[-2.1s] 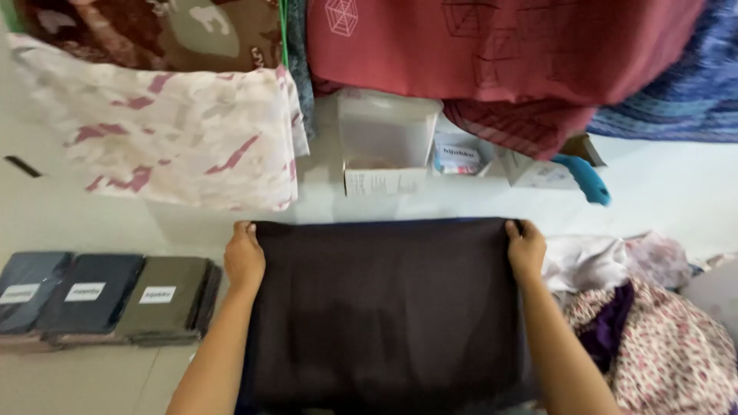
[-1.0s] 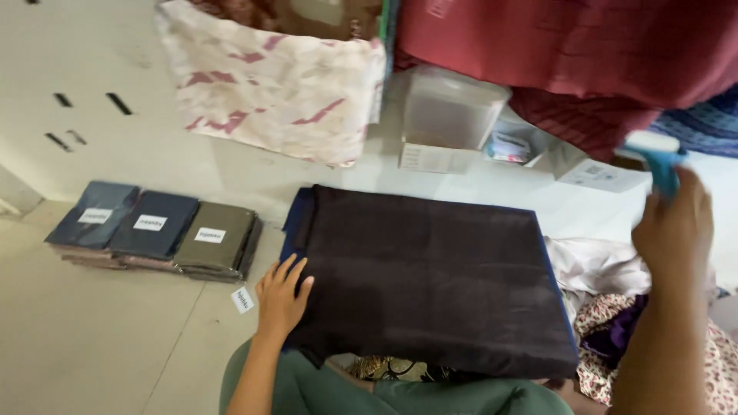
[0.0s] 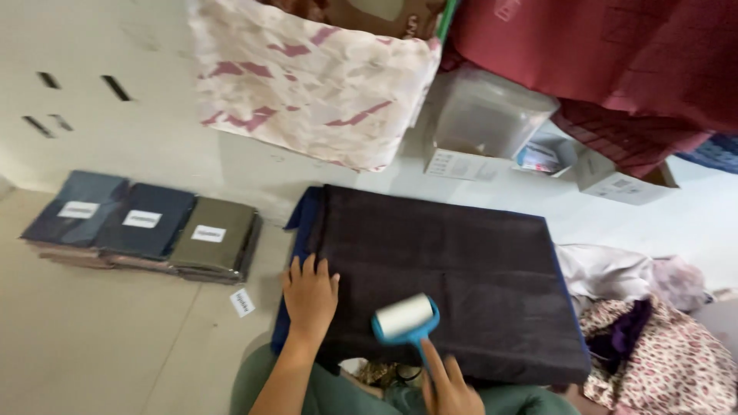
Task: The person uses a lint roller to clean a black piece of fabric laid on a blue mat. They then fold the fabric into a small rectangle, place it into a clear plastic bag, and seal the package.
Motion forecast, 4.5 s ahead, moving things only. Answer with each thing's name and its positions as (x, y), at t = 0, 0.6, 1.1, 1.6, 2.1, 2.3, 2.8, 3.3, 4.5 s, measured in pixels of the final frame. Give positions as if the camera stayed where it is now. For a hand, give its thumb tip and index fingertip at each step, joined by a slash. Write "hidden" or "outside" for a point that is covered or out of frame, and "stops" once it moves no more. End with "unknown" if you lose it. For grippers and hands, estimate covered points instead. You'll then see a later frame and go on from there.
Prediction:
blue lint roller: (411, 326) (416, 220) (477, 302) (474, 275) (513, 257) (506, 220) (555, 361) (529, 225) (617, 179)
left hand: (340, 274)/(329, 258) (370, 266)/(357, 242) (370, 266)/(358, 239) (364, 266)/(353, 239) (368, 268)/(356, 240) (367, 269)/(355, 241) (368, 267)/(354, 239) (361, 270)/(350, 242) (311, 294)/(302, 300)
right hand: (419, 367)/(418, 336) (419, 253)/(424, 231) (479, 345)/(489, 315) (478, 315)/(488, 289) (515, 291)/(527, 269) (513, 248)/(521, 228) (567, 411)/(581, 377) (548, 248)/(554, 227) (540, 320)/(554, 314)

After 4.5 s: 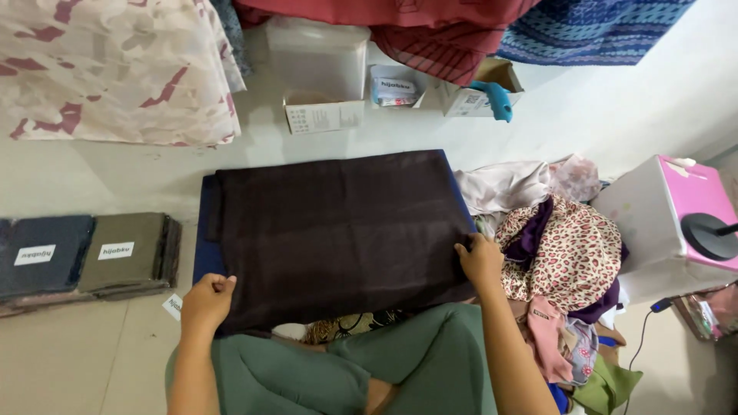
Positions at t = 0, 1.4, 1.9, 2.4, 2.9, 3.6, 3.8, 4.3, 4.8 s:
black fabric: (344, 240) (344, 221) stops
blue lint roller: (494, 97) (501, 102) (504, 119) (319, 253) (461, 242) (473, 254) (433, 205) (476, 266) (506, 80)
left hand: (231, 277)/(226, 286) (274, 250)/(265, 224) (268, 253)/(263, 229) (264, 253)/(266, 232) (264, 257)/(265, 234) (262, 255)/(261, 232) (263, 255)/(262, 231) (261, 254)/(261, 230) (252, 253)/(251, 235)
right hand: (458, 244)/(470, 235) (502, 84)/(510, 82) (512, 169)/(528, 155) (339, 250)/(327, 241) (484, 246)/(472, 232) (491, 266)/(485, 249) (447, 222)/(448, 205) (491, 285)/(490, 264) (526, 98)/(524, 86)

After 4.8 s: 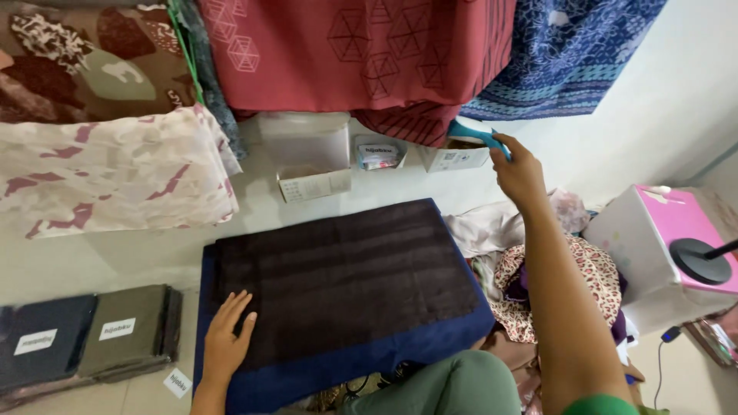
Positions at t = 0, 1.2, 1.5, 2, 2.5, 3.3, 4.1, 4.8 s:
black fabric: (344, 282) (342, 262) (340, 253) (335, 255) (334, 256) (338, 258) (336, 267) (334, 276)
blue lint roller: (477, 135) (481, 155) stops
left hand: (254, 316)/(253, 297) (231, 283)/(228, 282) (233, 274)/(228, 274) (235, 284)/(233, 293) (236, 283)/(235, 293) (233, 293)/(224, 296) (239, 247)/(228, 241) (209, 334)/(200, 334)
right hand: (496, 152)/(493, 141) (440, 314)/(441, 286) (449, 263)/(447, 264) (448, 263)/(446, 260) (445, 280)/(441, 261) (449, 268)/(452, 252) (425, 219)/(422, 205) (462, 281)/(458, 276)

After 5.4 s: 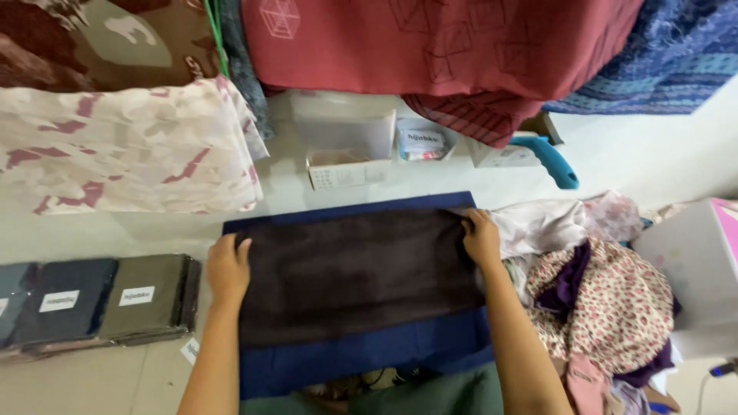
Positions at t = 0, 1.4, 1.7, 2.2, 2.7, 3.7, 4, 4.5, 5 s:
black fabric: (357, 274) (365, 285) (367, 288) (369, 288) (363, 288) (362, 287) (367, 283) stops
left hand: (247, 241)/(235, 238) (248, 332)/(238, 325) (248, 333)/(241, 330) (252, 295)/(247, 293) (260, 259)/(260, 257) (249, 247)/(245, 239) (248, 235)/(237, 244) (245, 233)/(234, 235) (242, 234)/(231, 235)
right hand: (464, 224)/(461, 218) (512, 321)/(487, 306) (511, 318)/(491, 303) (512, 305)/(504, 296) (468, 220)/(469, 218) (464, 227)/(466, 219) (478, 204)/(479, 214) (457, 237)/(461, 220) (478, 209)/(475, 212)

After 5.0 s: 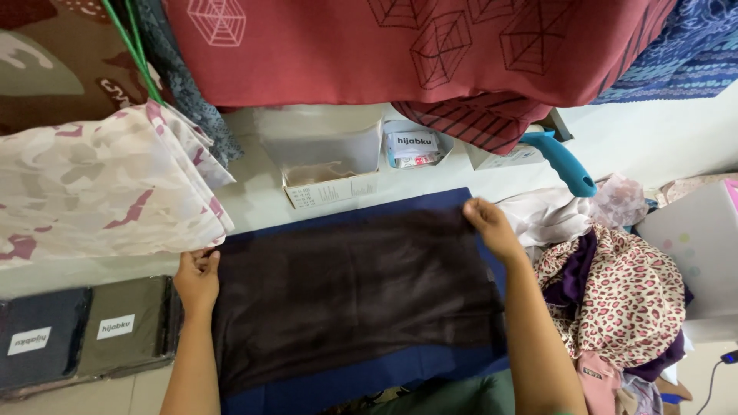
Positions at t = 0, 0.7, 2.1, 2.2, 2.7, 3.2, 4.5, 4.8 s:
left hand: (215, 252)/(204, 253) (209, 254)/(202, 251) (231, 315)/(222, 301) (255, 368)/(246, 336) (218, 348)/(220, 345) (209, 342)/(212, 343) (208, 289)/(206, 289) (237, 250)/(232, 264)
right hand: (465, 209)/(462, 212) (454, 227)/(460, 225) (485, 270)/(492, 254) (478, 325)/(478, 303) (474, 323)/(470, 316) (465, 340)/(468, 321) (499, 232)/(497, 225) (459, 201)/(462, 197)

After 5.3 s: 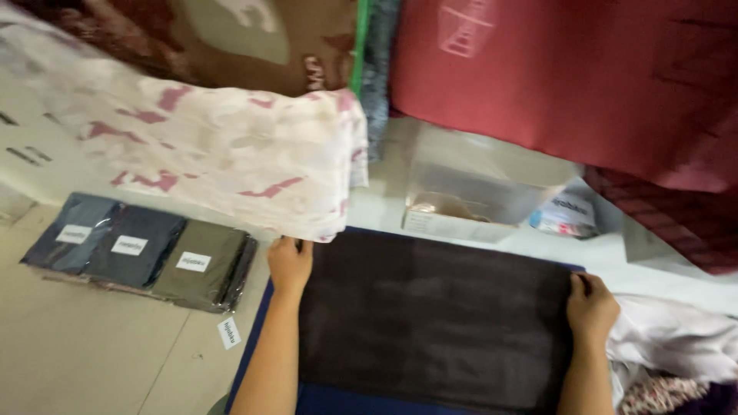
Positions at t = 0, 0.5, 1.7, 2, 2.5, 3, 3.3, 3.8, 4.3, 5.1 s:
black fabric: (436, 323) (430, 326) (415, 315) (419, 314) (415, 312) (416, 314) (417, 321) (425, 395) outside outside
left hand: (307, 237)/(301, 244) (311, 240)/(304, 232) (308, 241)/(290, 240) (307, 242)/(291, 245) (308, 240)/(292, 249) (309, 242)/(291, 247) (310, 239)/(302, 233) (251, 359)/(250, 352) outside (105, 350)/(83, 345)
right hand: (576, 276)/(578, 274) (577, 286)/(580, 283) (571, 285)/(581, 274) (583, 287)/(595, 279) (564, 280)/(567, 279) (568, 283)/(577, 275) (571, 282)/(573, 278) outside outside outside

